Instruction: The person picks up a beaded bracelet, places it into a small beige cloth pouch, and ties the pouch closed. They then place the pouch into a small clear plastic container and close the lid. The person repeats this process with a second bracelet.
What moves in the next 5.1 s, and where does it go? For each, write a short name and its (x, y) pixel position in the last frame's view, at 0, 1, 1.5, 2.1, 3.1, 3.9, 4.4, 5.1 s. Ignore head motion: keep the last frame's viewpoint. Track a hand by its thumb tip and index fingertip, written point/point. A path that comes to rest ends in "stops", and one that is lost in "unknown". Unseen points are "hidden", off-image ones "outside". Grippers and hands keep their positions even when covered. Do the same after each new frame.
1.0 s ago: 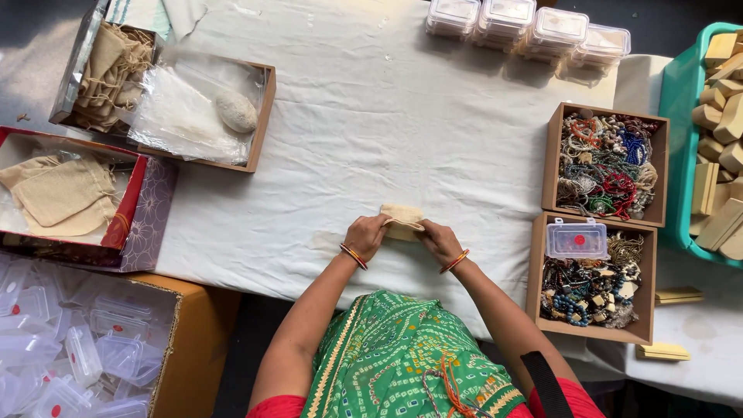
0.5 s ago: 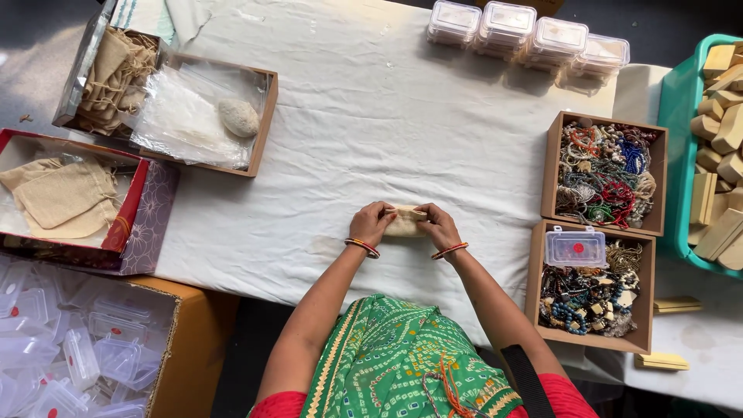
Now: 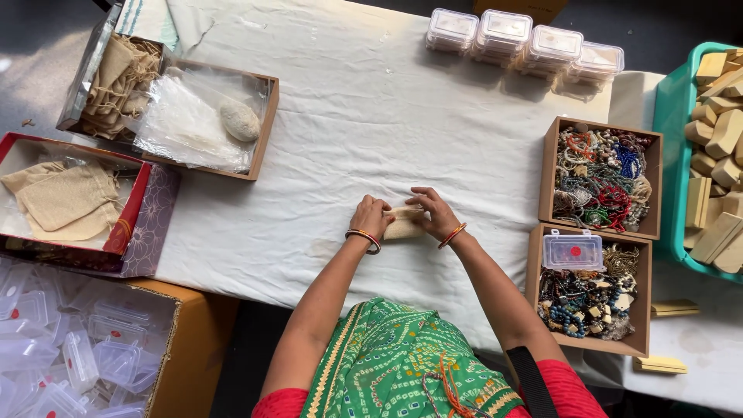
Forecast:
small beige cloth pouch: (403, 222) (392, 222) (399, 220) (304, 223) (440, 199) (390, 235) (390, 235) (390, 243)
clear plastic container with red dot: (79, 359) (79, 359) (85, 335) (286, 235) (389, 237) (394, 230) (390, 234) (392, 238)
left hand: (394, 217)/(387, 205) (119, 270)/(85, 265) (85, 342)/(79, 347) (279, 232)/(287, 228) (381, 258)/(384, 205) (385, 251)/(380, 202) (378, 249)/(390, 209) (378, 261)/(389, 227)
right hand: (418, 219)/(407, 202) (397, 214)/(400, 217) (405, 212)/(409, 214) (304, 241)/(305, 231) (435, 211)/(436, 196) (395, 253)/(389, 244) (401, 250)/(403, 231) (407, 241)/(410, 241)

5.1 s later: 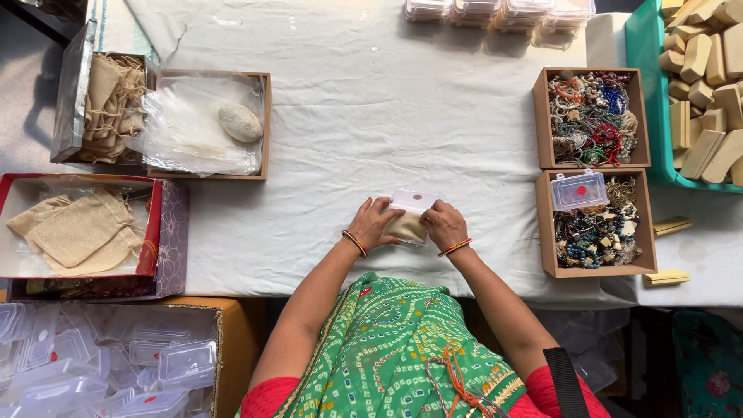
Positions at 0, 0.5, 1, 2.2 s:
small beige cloth pouch: (406, 225) (404, 224) (406, 225) (434, 187)
clear plastic container with red dot: (409, 221) (410, 218) (411, 220) (434, 186)
left hand: (398, 245)/(403, 210) (399, 229)/(403, 211) (396, 230)/(392, 212) (417, 214)/(414, 178)
right hand: (422, 220)/(425, 220) (412, 236)/(404, 227) (416, 248)/(415, 229) (440, 198)/(444, 183)

